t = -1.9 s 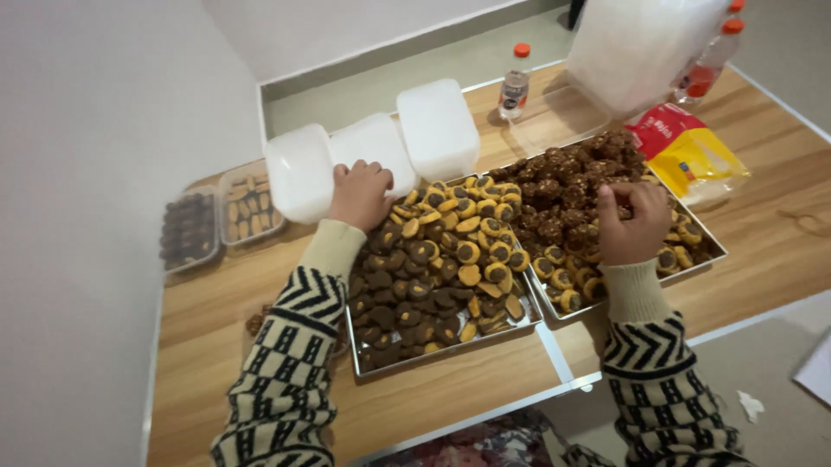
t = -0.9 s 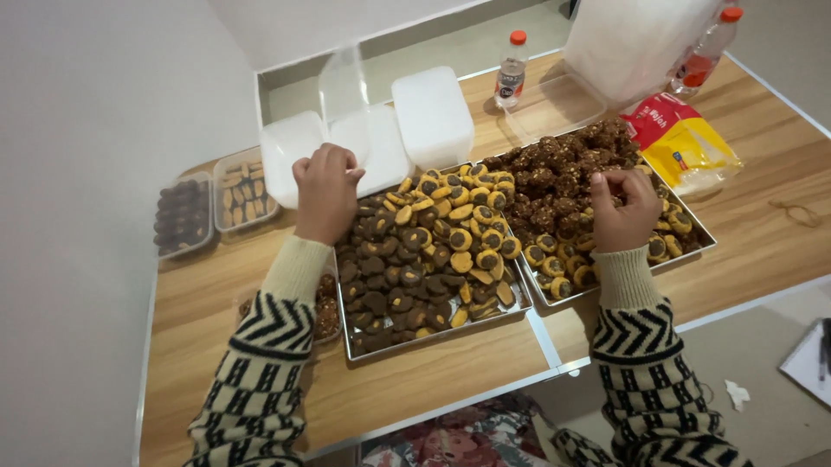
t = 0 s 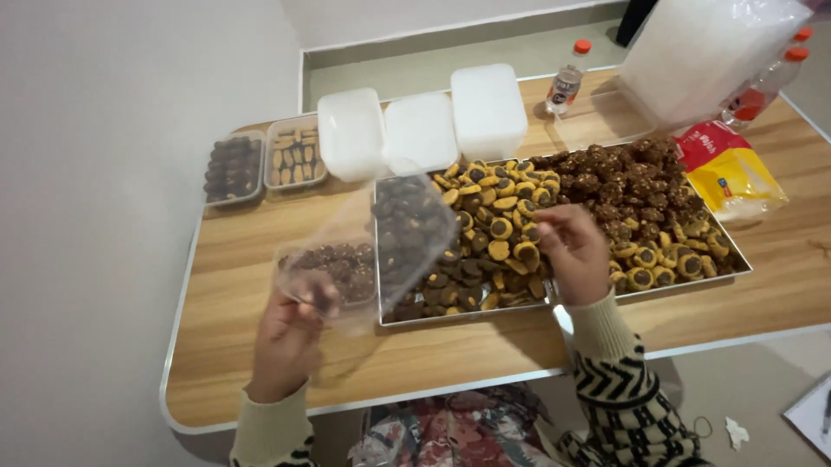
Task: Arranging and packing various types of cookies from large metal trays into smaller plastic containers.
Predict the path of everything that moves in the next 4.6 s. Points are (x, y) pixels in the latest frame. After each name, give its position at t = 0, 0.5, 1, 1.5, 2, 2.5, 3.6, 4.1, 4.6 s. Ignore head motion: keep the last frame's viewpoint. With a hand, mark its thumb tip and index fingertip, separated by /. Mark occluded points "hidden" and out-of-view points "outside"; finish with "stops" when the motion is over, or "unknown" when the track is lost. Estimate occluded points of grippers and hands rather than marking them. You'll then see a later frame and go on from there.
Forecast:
clear plastic lid: (367, 246) (449, 268) (454, 277) (453, 289) (508, 292) (551, 262) (558, 266) (552, 292) (492, 353)
plastic container of chocolate nut cluster cookies: (327, 275) (327, 275) (327, 275) (327, 275) (327, 275) (325, 271) (327, 295) (322, 361) (411, 376)
left hand: (311, 306)/(315, 305) (379, 303)/(389, 305) (419, 308)/(398, 313) (416, 316)/(398, 318) (317, 311)/(317, 312) (270, 302)/(273, 292) (270, 320)/(268, 318) (253, 369)/(260, 352) (346, 379)/(346, 361)
right hand: (540, 226)/(535, 218) (499, 276)/(506, 262) (499, 288)/(519, 290) (507, 294)/(520, 295) (560, 292)/(562, 293) (607, 279)/(624, 278) (617, 278)/(630, 277) (608, 303)/(623, 300) (547, 372)/(554, 371)

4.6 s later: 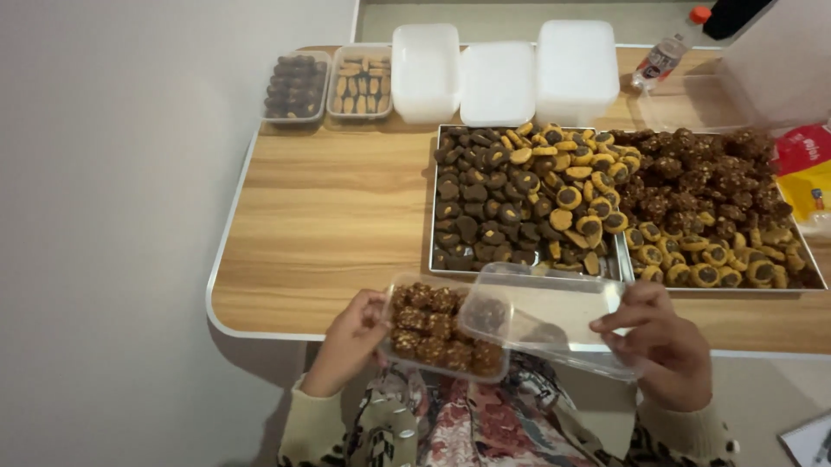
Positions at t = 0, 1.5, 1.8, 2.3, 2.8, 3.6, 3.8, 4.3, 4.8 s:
clear plastic lid: (552, 320) (479, 310) stops
plastic container of chocolate nut cluster cookies: (447, 330) (476, 313) stops
left hand: (389, 320)/(391, 303) (417, 313)/(417, 297) (417, 314)/(416, 294) (418, 322)/(414, 278) (422, 319)/(417, 271) (423, 314)/(422, 265) (423, 315)/(423, 268) (422, 314)/(422, 266) (420, 317)/(416, 272)
right hand: (609, 349)/(619, 350) (530, 320)/(522, 333) (539, 314)/(521, 329) (526, 349)/(516, 307) (529, 341)/(524, 287) (524, 349)/(523, 286) (524, 352)/(523, 287) (522, 360)/(525, 288) (526, 364)/(524, 289)

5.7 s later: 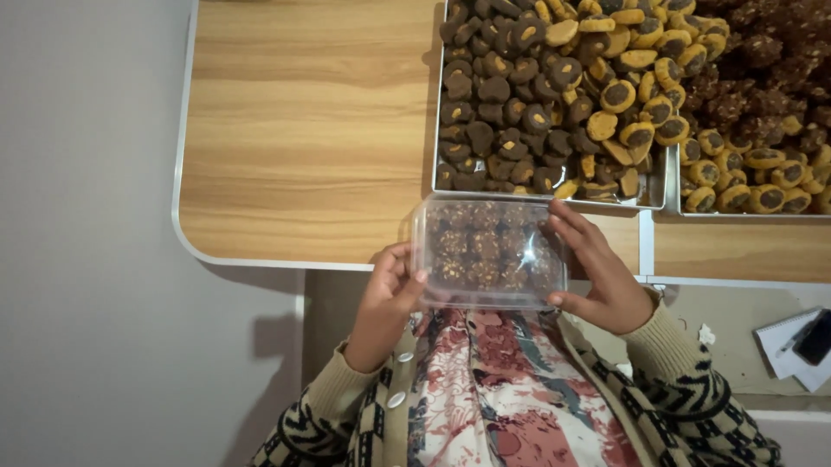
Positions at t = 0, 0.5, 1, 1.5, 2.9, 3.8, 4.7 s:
clear plastic lid: (488, 249) (492, 244) (497, 243) (497, 245) stops
left hand: (424, 271)/(420, 248) (436, 259)/(412, 211) (428, 262)/(420, 207) (429, 261)/(420, 206) (435, 266)/(428, 203) (432, 271)/(455, 216) (485, 308)/(487, 218)
right hand: (542, 300)/(547, 218) (538, 321)/(549, 215) (537, 314)/(549, 210) (544, 310)/(556, 207) (554, 327)/(552, 210) (540, 329)/(549, 204) (533, 319)/(540, 199)

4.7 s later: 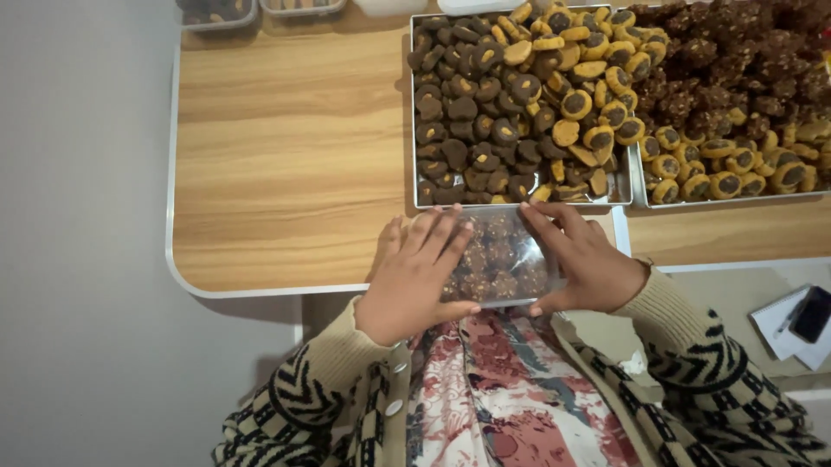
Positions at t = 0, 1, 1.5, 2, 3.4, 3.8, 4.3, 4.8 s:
clear plastic lid: (488, 254) (478, 253) (479, 254) (480, 253) (484, 269) (485, 271) (484, 272) (491, 281)
plastic container of chocolate nut cluster cookies: (487, 258) (478, 257) (479, 258) (480, 257) (484, 272) (485, 273) (484, 274) (491, 284)
left hand: (479, 313)/(471, 227) (534, 308)/(527, 221) (539, 310)/(532, 220) (551, 311)/(540, 220) (426, 309)/(415, 313) (428, 311)/(419, 300) (423, 311)/(416, 297) (437, 332)/(414, 276)
right hand: (526, 320)/(520, 204) (522, 290)/(530, 216) (527, 281)/(534, 216) (556, 252)/(554, 203) (554, 292)/(551, 291) (552, 293)/(552, 290) (554, 295)/(556, 279) (558, 304)/(556, 270)

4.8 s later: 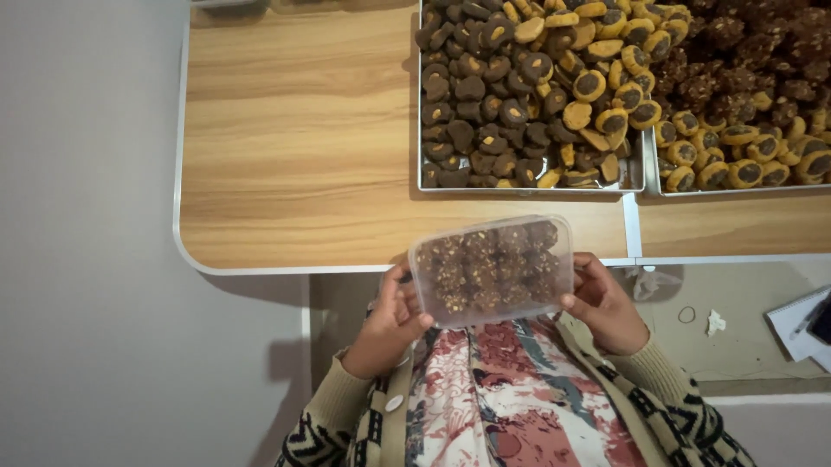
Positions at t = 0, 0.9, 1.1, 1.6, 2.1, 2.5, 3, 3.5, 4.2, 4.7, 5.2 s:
clear plastic lid: (492, 270) (486, 274) (483, 276) (500, 302) (506, 315) (473, 293) (350, 235) (299, 157) (299, 62) (307, 57) (316, 54)
plastic container of chocolate nut cluster cookies: (492, 272) (486, 275) (483, 277) (500, 302) (506, 311) (473, 292) (351, 239) (301, 161) (302, 67) (310, 62) (319, 59)
left hand: (434, 319)/(414, 262) (409, 291)/(426, 261) (410, 286)/(427, 259) (433, 296)/(446, 261) (431, 298)/(413, 331) (393, 266)/(416, 244) (275, 255)/(284, 228) (277, 200)/(280, 193) (303, 123)/(298, 101) (320, 150)/(276, 112) (289, 78)/(282, 101)
right hand: (561, 295)/(560, 260) (556, 297)/(551, 248) (553, 299)/(545, 249) (593, 262)/(531, 261) (597, 272)/(550, 266) (578, 236)/(507, 221) (552, 243)/(518, 223) (533, 257)/(514, 231) (523, 256)/(504, 240) (531, 257)/(512, 240) (561, 238)/(545, 219)

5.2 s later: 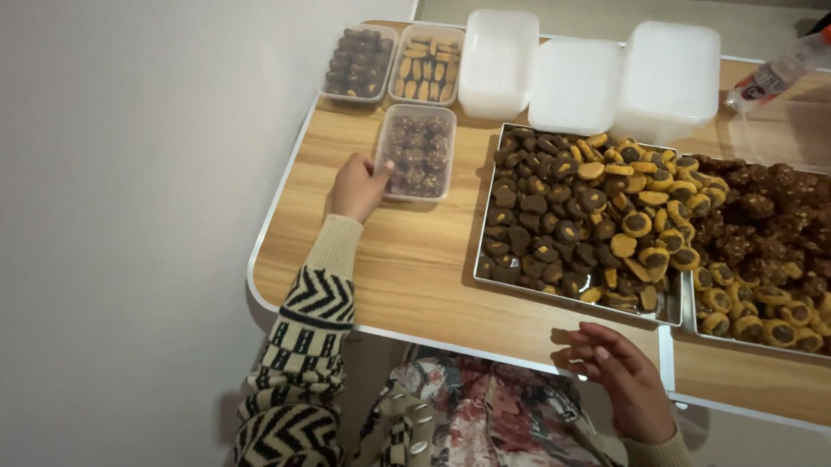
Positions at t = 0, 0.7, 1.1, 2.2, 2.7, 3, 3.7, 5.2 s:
clear plastic lid: (415, 150) (454, 114) (598, 143) (597, 165) (599, 164) (596, 163) (593, 165) (593, 169)
plastic container of chocolate nut cluster cookies: (417, 154) (454, 118) (596, 146) (595, 167) (597, 166) (595, 165) stops
left hand: (391, 163)/(378, 178) (408, 149)/(409, 156) (533, 169)/(528, 167) (564, 199)/(549, 159) (557, 198)/(546, 162) (555, 196)/(545, 162) (552, 197)/(543, 162) (532, 185)/(545, 155)
right hand: (598, 348)/(583, 327) (601, 249)/(597, 216) (656, 190)/(642, 148) (595, 198)/(631, 157) (603, 194)/(626, 160) (601, 195)/(621, 165) (602, 200)/(620, 168) (623, 200)/(621, 166)

